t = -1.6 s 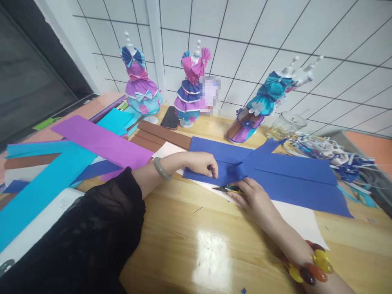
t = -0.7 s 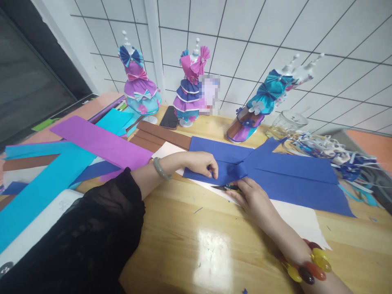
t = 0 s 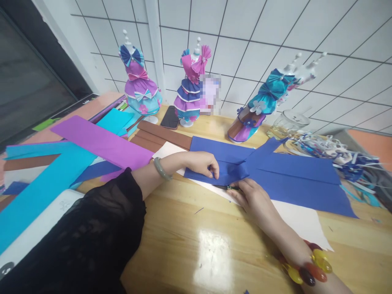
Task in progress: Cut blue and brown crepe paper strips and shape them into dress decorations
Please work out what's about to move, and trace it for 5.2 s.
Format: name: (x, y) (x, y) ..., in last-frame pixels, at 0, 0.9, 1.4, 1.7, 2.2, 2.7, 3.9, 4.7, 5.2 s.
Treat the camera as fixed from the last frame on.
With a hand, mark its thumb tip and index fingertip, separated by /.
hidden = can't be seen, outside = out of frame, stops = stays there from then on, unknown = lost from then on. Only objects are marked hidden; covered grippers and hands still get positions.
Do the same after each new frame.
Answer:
yellow and black thread snips: (229, 188) (225, 186) (223, 186) (222, 186) (218, 185) (216, 186) (210, 184) (204, 183) (202, 183)
long dark blue crepe paper strip: (251, 161) (248, 162) (247, 161) (248, 160) (247, 161) (245, 160) (240, 160) (238, 158) (237, 158)
right hand: (229, 191)/(230, 189) (225, 189)/(226, 188) (222, 189)/(224, 187) (221, 188)/(223, 188) (217, 188)/(220, 187) (216, 190)/(219, 186) (208, 187)/(213, 186) (205, 185)/(209, 185) (203, 185)/(207, 184)

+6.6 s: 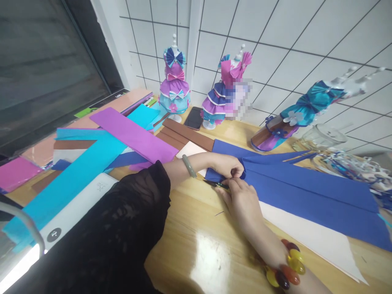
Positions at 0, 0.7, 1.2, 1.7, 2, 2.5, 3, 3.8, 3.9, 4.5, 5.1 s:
yellow and black thread snips: (220, 185) (251, 223) (278, 245) stops
long dark blue crepe paper strip: (265, 163) (266, 161) (272, 161) (287, 180) (290, 186) (272, 171) (272, 174) (301, 181) (302, 180) (305, 186) (305, 188)
left hand: (227, 178)/(233, 181) (232, 183)/(241, 180) (240, 183)/(240, 185) (252, 212)/(266, 224) (263, 197)/(276, 201) (262, 188)/(259, 175) (263, 192)/(264, 178) (310, 192)/(309, 175) (309, 191)/(307, 173) (314, 193)/(312, 173) (322, 198)/(320, 183)
right hand: (218, 187)/(224, 186) (257, 231)/(253, 218) (295, 229)/(285, 210) (274, 188)/(262, 180) (318, 174)/(305, 167) (303, 161)/(300, 152) (288, 211)/(274, 193) (309, 212)/(298, 203) (309, 211)/(298, 204) (313, 212)/(302, 201) (313, 213)/(303, 208)

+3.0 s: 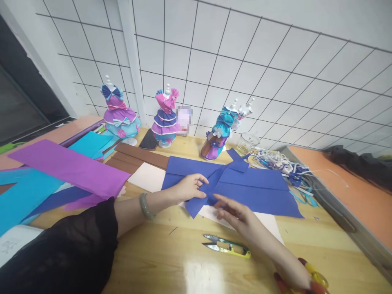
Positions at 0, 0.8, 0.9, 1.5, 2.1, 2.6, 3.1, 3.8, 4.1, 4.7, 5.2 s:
long dark blue crepe paper strip: (213, 180) (232, 181) (232, 181) (234, 185) (233, 187) (248, 191) (249, 183) (255, 187) (263, 192) (265, 192) (261, 189)
left hand: (207, 199)/(208, 185) (237, 189)/(238, 175) (236, 188)/(236, 173) (238, 189)/(238, 173) (242, 192)/(242, 180) (237, 196)/(240, 180) (239, 197)/(242, 181) (240, 197)/(243, 181) (248, 204)/(243, 195) (245, 195)/(241, 196) (243, 197)/(240, 196)
right hand: (221, 211)/(213, 197) (239, 206)/(233, 201) (239, 205)/(233, 201) (241, 205)/(234, 198) (240, 206)/(234, 204) (241, 203)/(239, 199) (243, 200)/(242, 198) (244, 200)/(243, 198) (247, 198)/(246, 196) stops

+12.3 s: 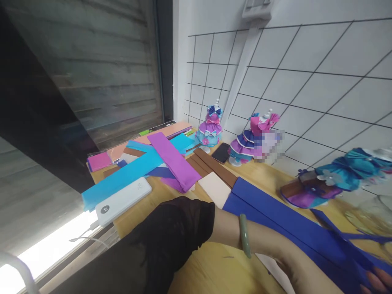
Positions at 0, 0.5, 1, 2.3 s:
wide dark blue crepe paper sheet: (300, 233) (300, 233) (300, 233) (330, 290)

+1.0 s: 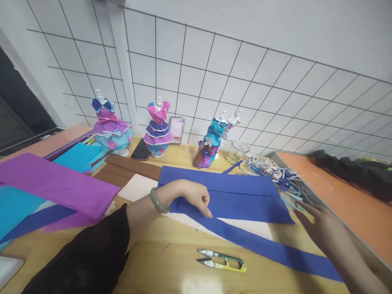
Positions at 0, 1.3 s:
wide dark blue crepe paper sheet: (227, 194) (232, 209)
left hand: (211, 219)/(201, 212) (215, 218)/(212, 213)
right hand: (295, 211)/(292, 203) (252, 217)/(244, 212)

